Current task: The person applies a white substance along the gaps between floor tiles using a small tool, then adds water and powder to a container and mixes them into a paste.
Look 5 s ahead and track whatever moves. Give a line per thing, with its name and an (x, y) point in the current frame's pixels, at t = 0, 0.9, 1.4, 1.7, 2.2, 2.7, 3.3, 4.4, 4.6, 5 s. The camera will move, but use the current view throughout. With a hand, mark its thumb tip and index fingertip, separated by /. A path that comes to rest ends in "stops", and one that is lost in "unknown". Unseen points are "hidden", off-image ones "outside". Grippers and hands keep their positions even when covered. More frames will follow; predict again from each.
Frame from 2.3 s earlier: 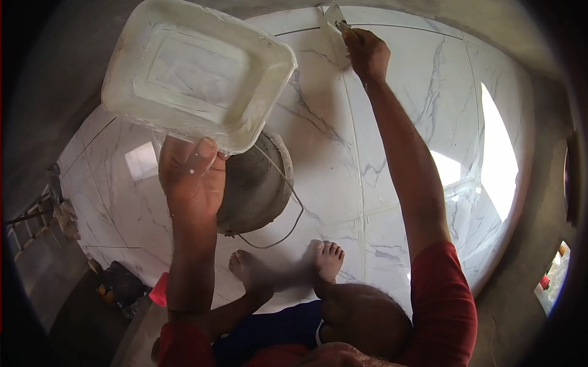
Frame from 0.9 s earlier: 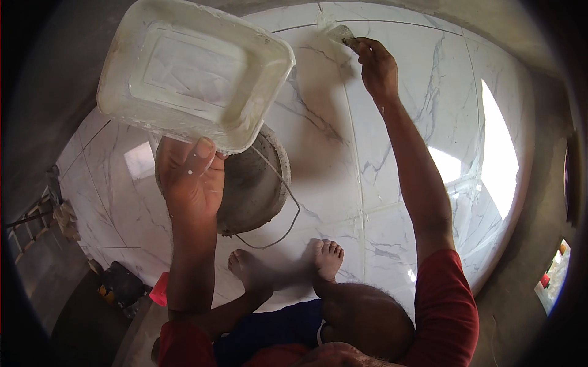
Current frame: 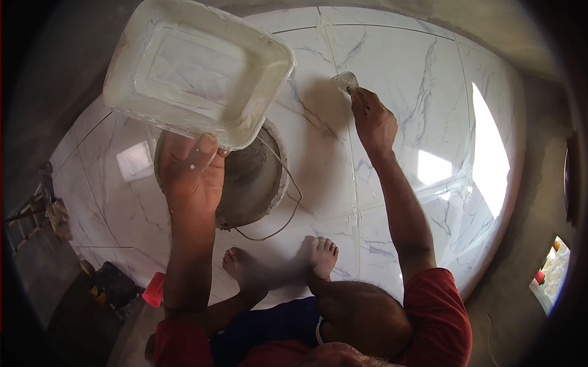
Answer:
white plastic container: (198, 72) (189, 66) (187, 66) (187, 66) (208, 51) (236, 34) (229, 23) (245, 2) (241, 8) (238, 9)
putty knife: (350, 86) (325, 33) (321, 19) (319, 18) (333, 20) (287, 49) (309, 57) (346, 43) (347, 27) (331, 18)
left hand: (207, 138)/(195, 104) (196, 132)/(187, 94) (194, 137)/(183, 95) (196, 135)/(183, 95) (221, 106)/(205, 75) (263, 100)/(226, 57) (252, 86)/(220, 50) (258, 58)/(230, 21) (254, 59)/(228, 30) (255, 63)/(226, 32)
right hand: (356, 98)/(362, 92) (326, 43)/(335, 41) (322, 26)/(330, 31) (320, 22)/(329, 24) (339, 28)/(347, 21) (322, 67)/(308, 50) (335, 76)/(327, 64) (369, 57)/(361, 47) (359, 38)/(358, 28) (343, 34)/(340, 21)

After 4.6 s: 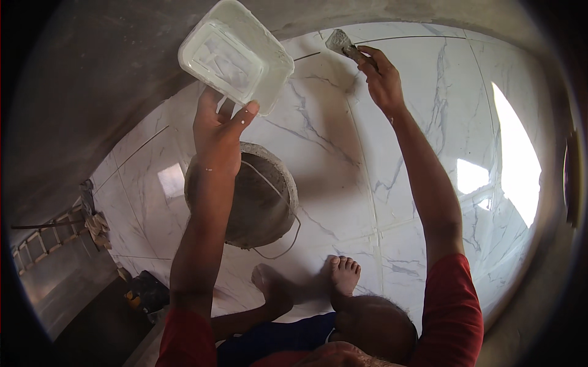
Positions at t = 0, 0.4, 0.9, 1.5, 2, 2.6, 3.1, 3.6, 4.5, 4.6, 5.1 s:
putty knife: (348, 49) (333, 42) (331, 38) (332, 39) (330, 40) (330, 40) (327, 41) (329, 38) (337, 57) (340, 80) (349, 98)
right hand: (361, 59)/(360, 48) (347, 56)/(342, 43) (347, 53)/(339, 40) (355, 53)/(339, 37) (358, 54)/(340, 39) (357, 56)/(339, 40) (356, 55)/(338, 40) (350, 47)/(336, 38) (353, 70)/(349, 65) (354, 98)/(351, 90) (365, 115)/(360, 108)

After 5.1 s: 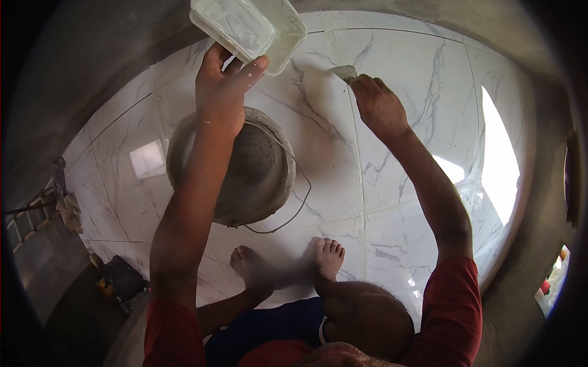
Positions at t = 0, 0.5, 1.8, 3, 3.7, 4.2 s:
white plastic container: (248, 25) (254, 29) (362, 108) (379, 114) (372, 108) (317, 153)
putty knife: (349, 77) (339, 42) (398, 157) (430, 159) (374, 147) (387, 142)
left hand: (263, 57)/(241, 37) (268, 57)/(247, 37) (358, 182)/(340, 123) (361, 183)/(349, 122) (369, 171)/(351, 127) (329, 196)/(304, 171)
right hand: (363, 95)/(359, 89) (353, 51)/(350, 48) (404, 176)/(422, 164) (430, 178)/(451, 172) (390, 164)/(382, 157) (403, 155)/(397, 150)

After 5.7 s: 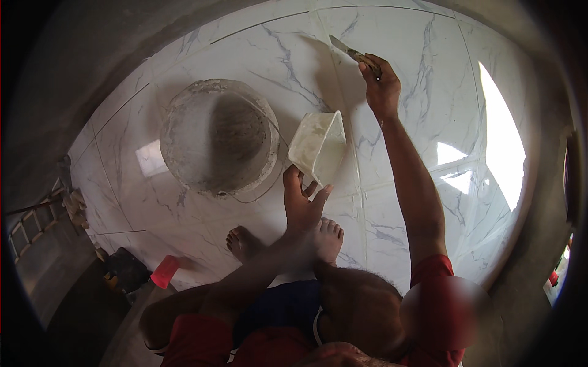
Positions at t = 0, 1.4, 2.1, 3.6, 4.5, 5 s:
white plastic container: (318, 147) (329, 172) (334, 176) stops
putty knife: (354, 54) (340, 90) (341, 43) (331, 58) (352, 62) (361, 64)
left hand: (328, 188)/(304, 164) (334, 211)/(312, 183) (336, 216)/(317, 187) stops
right hand: (361, 64)/(367, 57) (351, 104)/(351, 98) (348, 46)/(353, 37) (342, 69)/(344, 64) (370, 71)/(368, 60) (374, 73)/(373, 60)

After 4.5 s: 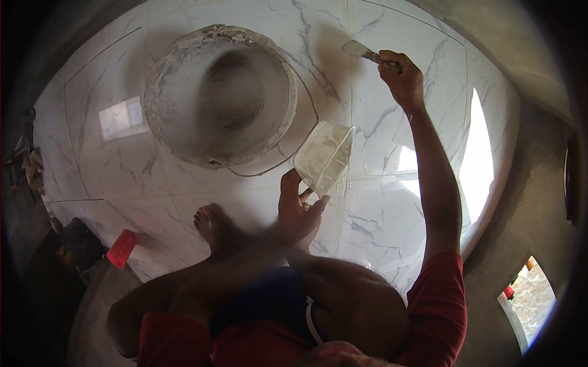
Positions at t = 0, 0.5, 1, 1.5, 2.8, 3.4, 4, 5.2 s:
white plastic container: (324, 157) (327, 159) (335, 163) (334, 172) (307, 168) (313, 163) stops
putty knife: (367, 54) (373, 59) (359, 32) (362, 121) (370, 129) (372, 59) (361, 40) (351, 26)
left hand: (325, 200)/(308, 168) (327, 201)/(312, 168) (330, 203)/(318, 172) (327, 208)/(315, 178) (312, 205)/(293, 179) (316, 204)/(299, 176) stops
right hand: (383, 68)/(383, 57) (384, 71)/(385, 59) (366, 44)/(371, 45) (366, 134)/(369, 128) (377, 137)/(380, 126) (381, 70)/(377, 54) (369, 51)/(368, 44) (369, 14)/(373, 18)

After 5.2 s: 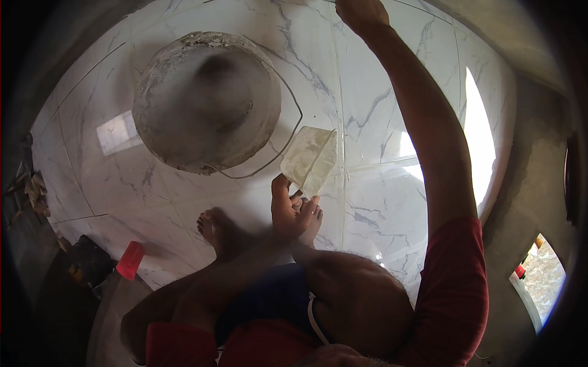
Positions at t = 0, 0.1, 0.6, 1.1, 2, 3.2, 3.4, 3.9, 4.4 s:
white plastic container: (309, 160) (305, 162) (309, 174) (314, 172) (311, 165) (132, 290) (163, 358) (201, 330) (192, 285)
putty knife: (326, 16) (325, 15) (352, 132) (361, 87) (341, 78) (347, 122) (241, 299) (136, 262) (147, 266)
red plastic mug: (130, 260) (130, 260) (130, 260) (130, 260) (130, 260) (130, 260) (130, 260) (130, 260) (148, 216)
left hand: (313, 201)/(295, 170) (309, 201)/(292, 172) (299, 211)/(287, 179) (307, 212)/(295, 179) (307, 205)/(293, 175) (156, 319)/(121, 294) outside/(167, 355) (216, 336)/(210, 328) (205, 295)/(203, 285)
right hand: (343, 2)/(348, 5) (335, 21)/(340, 21) (362, 145)/(363, 141) (373, 96)/(371, 82) (360, 93)/(352, 79) (413, 169)/(363, 110) (287, 315)/(248, 282) (154, 272)/(152, 262) (157, 277)/(156, 265)

